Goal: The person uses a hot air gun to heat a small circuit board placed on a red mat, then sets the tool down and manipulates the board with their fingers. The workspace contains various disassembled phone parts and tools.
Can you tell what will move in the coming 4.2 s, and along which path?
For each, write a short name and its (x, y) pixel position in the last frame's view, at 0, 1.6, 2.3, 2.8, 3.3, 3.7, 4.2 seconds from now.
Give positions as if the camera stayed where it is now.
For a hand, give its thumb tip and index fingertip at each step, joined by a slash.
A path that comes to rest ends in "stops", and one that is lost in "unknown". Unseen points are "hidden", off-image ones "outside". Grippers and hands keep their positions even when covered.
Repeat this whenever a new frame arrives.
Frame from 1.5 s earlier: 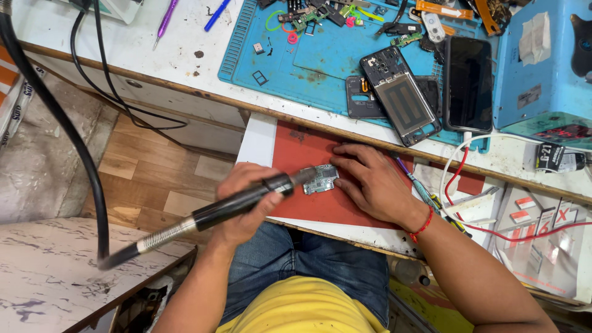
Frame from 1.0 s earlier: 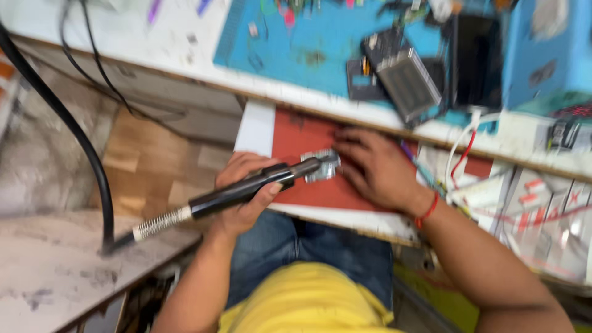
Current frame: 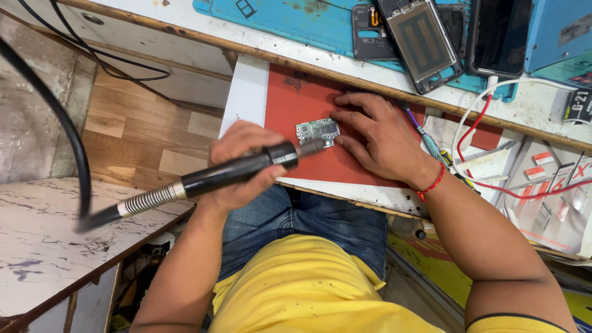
black hot air gun: (239, 170) (241, 171) (269, 184) outside outside hidden hidden
small green circuit board: (317, 132) (317, 132) (317, 132) (317, 132) (317, 132) (338, 130) (332, 139)
purple and teal toothbrush: (426, 138) (426, 138) (426, 138) (426, 138) (426, 138) (453, 132) (424, 143)
left hand: (280, 162)/(274, 141) (285, 163)/(274, 138) (306, 175)/(285, 131) (99, 21)/(114, 1) outside (327, 152)/(321, 115) (327, 160)/(319, 130)

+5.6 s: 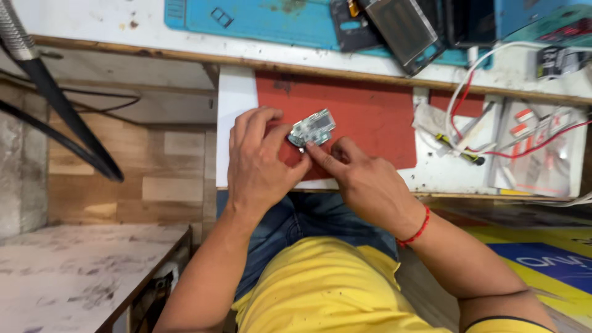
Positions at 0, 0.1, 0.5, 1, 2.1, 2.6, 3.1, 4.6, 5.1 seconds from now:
purple and teal toothbrush: (310, 148) (321, 112) (313, 132) (317, 125) (309, 143) (311, 139) (322, 121) (309, 130) (314, 130)
right hand: (350, 155)/(322, 125) (347, 156)/(316, 129) (346, 157)/(314, 128) (350, 155)/(319, 127) (340, 163)/(311, 134) (353, 162)/(324, 133) (352, 154)/(326, 123) (339, 154)/(311, 124) (340, 158)/(313, 127)

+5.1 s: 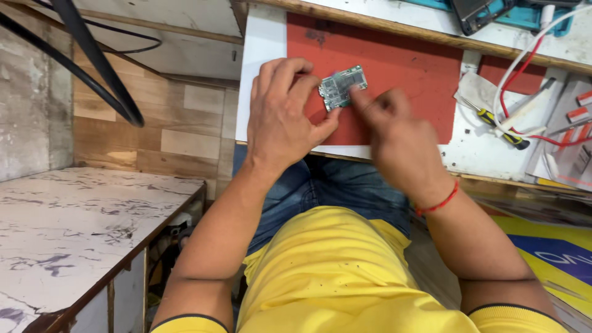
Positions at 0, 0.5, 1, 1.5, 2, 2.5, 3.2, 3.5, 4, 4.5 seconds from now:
small green circuit board: (342, 88) (341, 91) (338, 91) (344, 88) (343, 74) (342, 68) (345, 83) (344, 79) (345, 86) (343, 86)
purple and teal toothbrush: (352, 91) (360, 71) (357, 72) (356, 95) (360, 71) (357, 57) (340, 96) (343, 94) (354, 94) (362, 69)
right hand: (374, 126)/(349, 89) (377, 120)/(354, 82) (381, 121)/(357, 85) (378, 125)/(361, 87) (384, 120)/(364, 84) (383, 119)/(362, 83) (376, 112)/(354, 74) (382, 125)/(357, 92) (377, 123)/(353, 89) (383, 123)/(357, 87)

